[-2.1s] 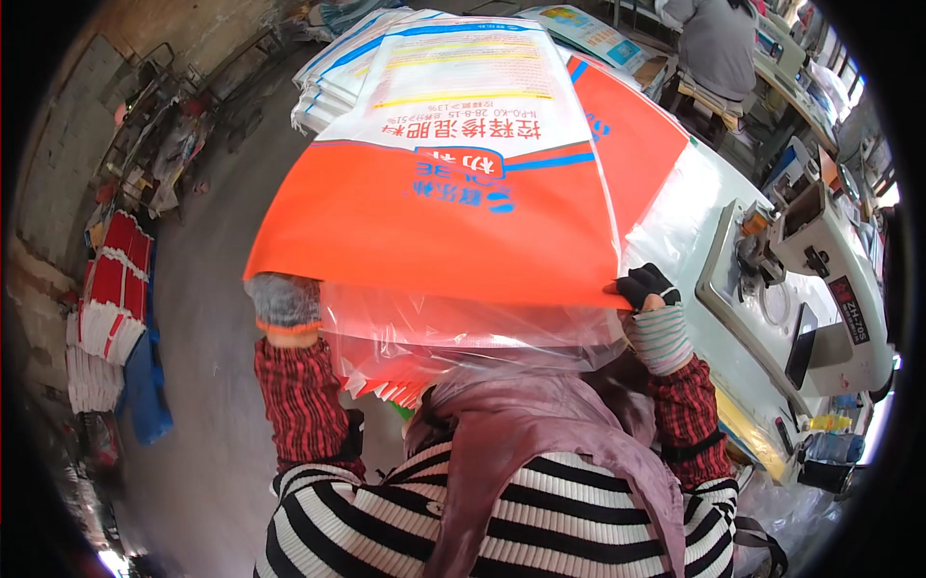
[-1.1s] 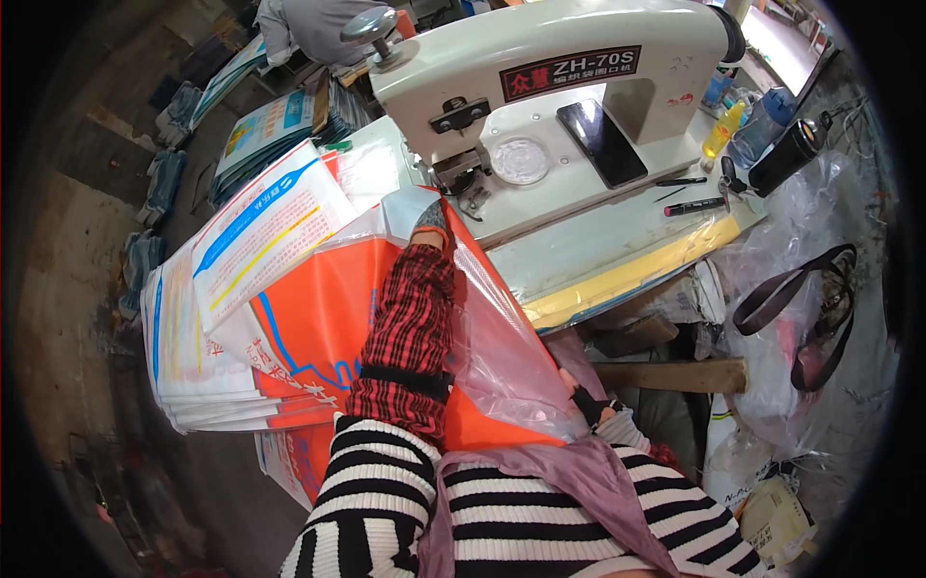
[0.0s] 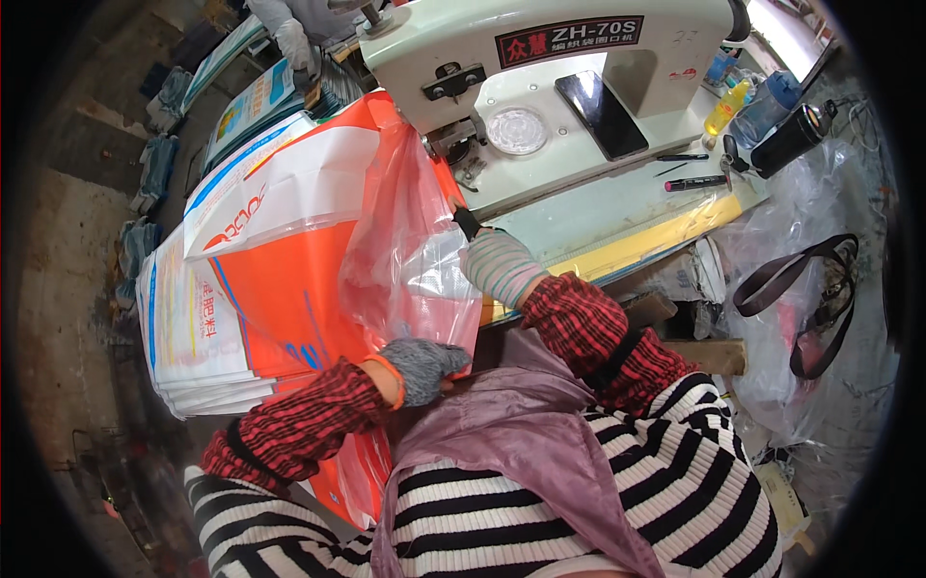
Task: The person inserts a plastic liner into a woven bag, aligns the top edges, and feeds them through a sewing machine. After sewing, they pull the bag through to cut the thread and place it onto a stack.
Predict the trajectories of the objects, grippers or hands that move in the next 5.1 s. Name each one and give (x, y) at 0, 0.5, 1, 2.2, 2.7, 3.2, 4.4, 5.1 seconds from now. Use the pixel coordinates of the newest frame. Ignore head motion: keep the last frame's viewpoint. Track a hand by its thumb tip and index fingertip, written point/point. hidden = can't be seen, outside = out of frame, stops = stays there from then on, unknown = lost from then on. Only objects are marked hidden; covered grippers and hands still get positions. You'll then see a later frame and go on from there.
orange and white woven bag with plastic liner: (304, 238) (319, 231) (313, 208) (321, 242) (332, 227) (292, 234) (311, 214) (260, 196)
left hand: (450, 390)/(456, 367) (471, 377)/(462, 381) (503, 392)/(490, 389) (522, 389)/(518, 383) (482, 358)/(487, 358) (437, 267)/(428, 249) (487, 327)/(480, 319) (454, 260)/(443, 243)
right hand: (471, 266)/(483, 262) (470, 292)/(478, 297) (459, 255)/(460, 250) (467, 286)/(472, 273) (457, 231)/(460, 233) (469, 326)/(480, 317) (474, 283)/(484, 278) (416, 180)/(416, 172)

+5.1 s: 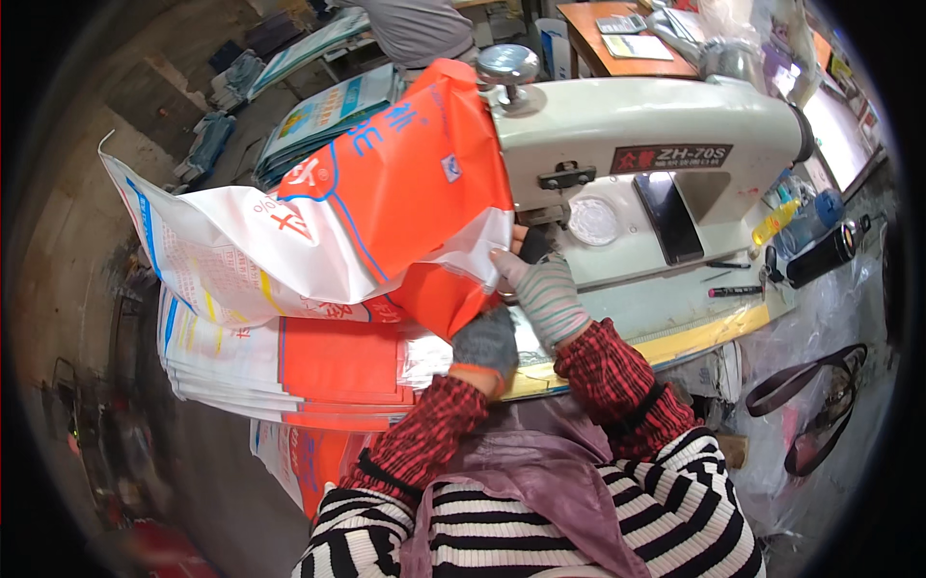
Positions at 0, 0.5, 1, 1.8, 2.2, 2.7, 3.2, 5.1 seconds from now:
orange and white woven bag with plastic liner: (333, 224) (285, 314) (235, 378) (254, 404) (278, 410) (264, 416) (265, 508) (347, 551)
orange and white woven bag with plastic liner: (282, 347) (282, 347) (282, 347) (282, 347) (282, 347) (282, 347) (282, 347) (286, 312)
left hand: (506, 329)/(498, 310) (206, 302)/(216, 294) (236, 406)/(236, 394) (357, 456)/(379, 444) (329, 497)/(327, 487) (349, 522)/(344, 514) outside (320, 307)/(317, 310)
right hand: (499, 253)/(496, 244) (534, 319)/(526, 295) (425, 440)/(438, 407) (395, 495)/(378, 463) (443, 335)/(460, 325) (463, 397)/(475, 367) (350, 455)/(353, 444) (453, 343)/(457, 335)

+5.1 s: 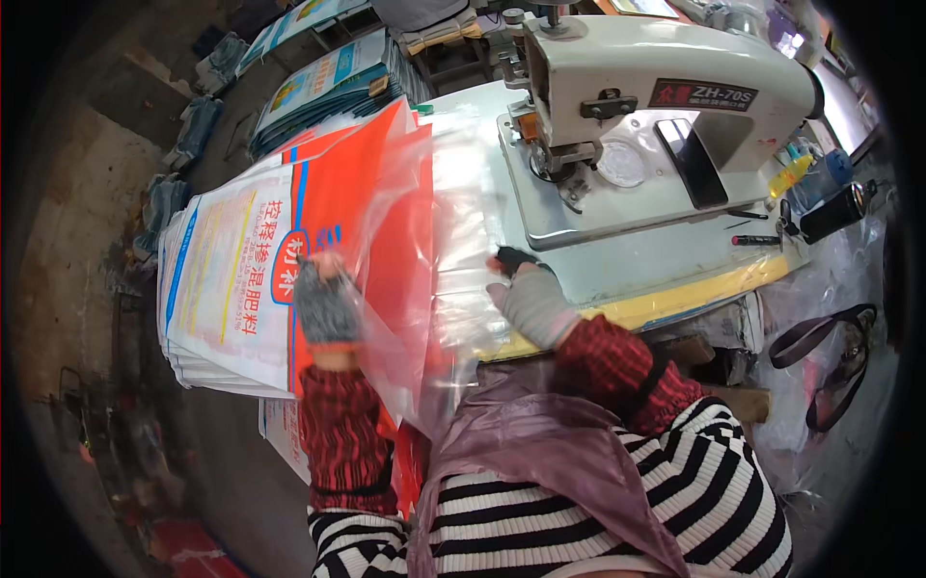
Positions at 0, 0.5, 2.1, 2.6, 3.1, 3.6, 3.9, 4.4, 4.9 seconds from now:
orange and white woven bag with plastic liner: (297, 267) (299, 348) (265, 396) (249, 417) (387, 241) (403, 208) (404, 178) (403, 235) (399, 210)
left hand: (332, 263)/(328, 268) (299, 441)/(296, 441) (305, 462)/(292, 454) (217, 508)/(232, 503) (475, 130)/(468, 135) (527, 187)/(526, 194) (382, 330)/(393, 336) (528, 379)/(529, 360) (449, 336)/(450, 326)
right hand: (482, 291)/(485, 282) (474, 256)/(484, 240) (457, 358)/(427, 356) (462, 360)/(440, 357) (588, 393)/(584, 384) (596, 394)/(596, 391) (553, 268)/(560, 268) (556, 279)/(559, 273) (551, 284)/(558, 283)

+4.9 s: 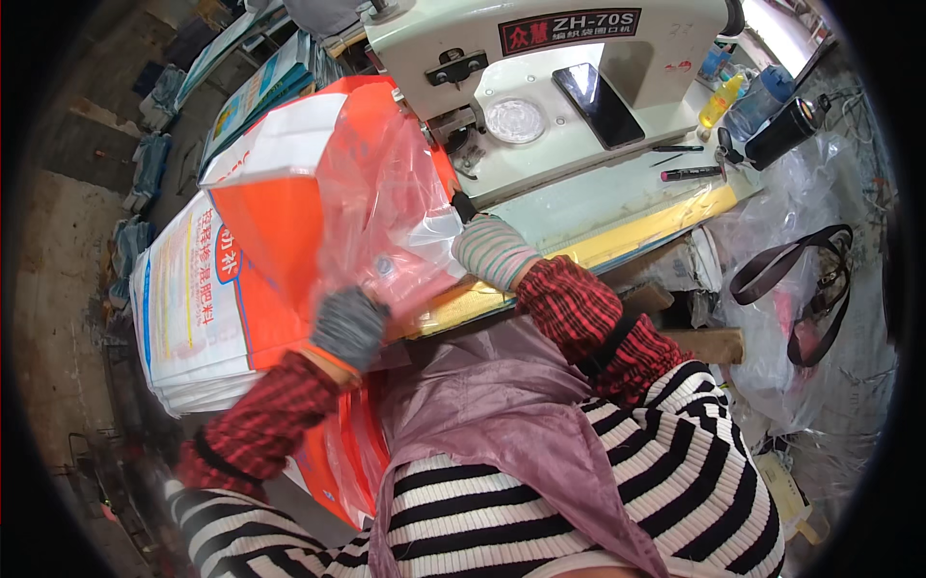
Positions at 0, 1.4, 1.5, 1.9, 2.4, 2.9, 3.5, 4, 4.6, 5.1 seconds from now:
orange and white woven bag with plastic liner: (304, 210) (327, 198) (328, 194) (325, 212) (302, 190) (295, 227) (286, 243) (296, 243) (310, 240) (294, 195)
left hand: (373, 318)/(373, 309) (485, 365)/(481, 362) (520, 371)/(513, 368) (505, 347)/(507, 337) (400, 285)/(409, 272) (460, 287)/(457, 280) (441, 310)/(424, 273) (468, 279)/(451, 276) (517, 346)/(498, 335) (471, 281)/(468, 280)
right hand: (471, 254)/(480, 252) (456, 229)/(466, 232) (468, 263)/(478, 247) (462, 224)/(473, 224) (473, 262)/(479, 264) (465, 284)/(471, 258) (477, 324)/(488, 302) (482, 324)/(471, 292) (478, 289)/(492, 281) (468, 256)/(466, 249)

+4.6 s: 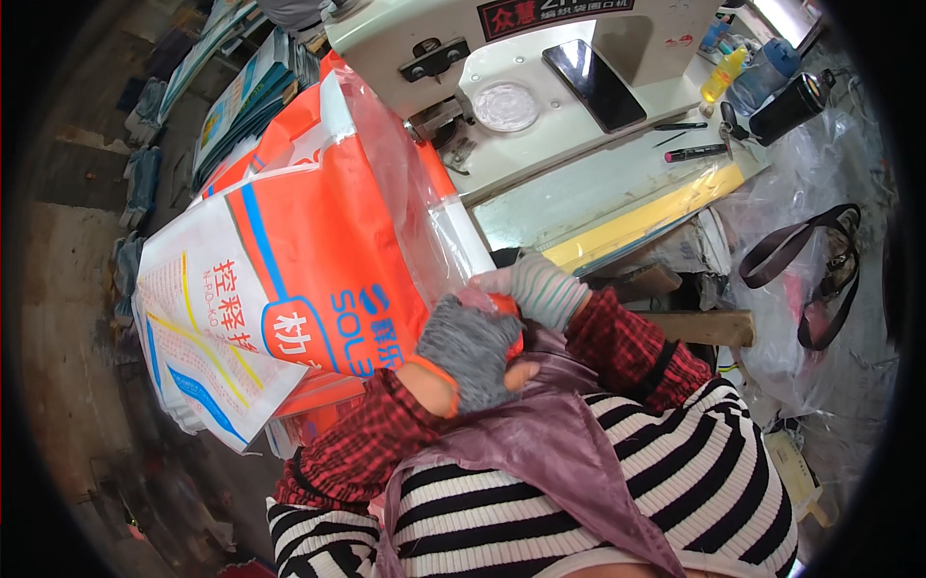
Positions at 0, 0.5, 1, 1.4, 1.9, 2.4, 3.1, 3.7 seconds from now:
orange and white woven bag with plastic liner: (297, 260) (268, 204) (195, 213) (164, 284) (92, 379) (230, 327) (249, 382) (235, 385)
left hand: (521, 353)/(500, 341) (468, 285)/(465, 282) (447, 208)/(444, 202) (260, 335)/(217, 315) (84, 409)/(84, 410) (276, 438)/(279, 414) (351, 468)/(350, 462) (380, 461)/(384, 453)
right hand: (477, 291)/(490, 279) (464, 256)/(461, 247) (407, 181)/(415, 165) (409, 107)/(405, 119) (502, 198)/(446, 175) (339, 486)/(314, 474) (367, 315)/(343, 295) (343, 228)/(353, 211)

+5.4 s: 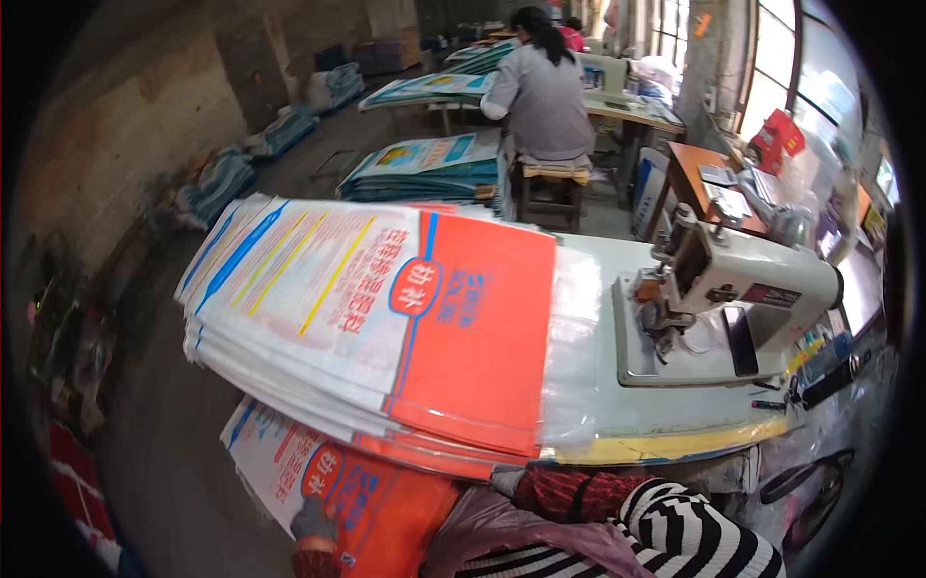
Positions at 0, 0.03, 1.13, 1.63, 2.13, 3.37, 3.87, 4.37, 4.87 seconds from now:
orange and white woven bag with plastic liner: (398, 303) (398, 303) (402, 285) (405, 336) (395, 366) (362, 403) (352, 397) (366, 406) (479, 335)
left hand: (327, 500)/(331, 498) (315, 478)/(324, 480) (487, 320)/(491, 326) (480, 400)/(473, 406) (409, 495)/(400, 502) (366, 504)/(374, 487) (245, 557)/(255, 533) (218, 545)/(235, 533) (538, 228)/(534, 231)
right hand: (463, 463)/(465, 466) (464, 465)/(467, 469) (564, 354)/(562, 364) (536, 462)/(530, 441) (605, 383)/(614, 369) (564, 433)/(553, 427) (556, 446)/(540, 434) (575, 460)/(559, 450) (597, 491)/(590, 483)

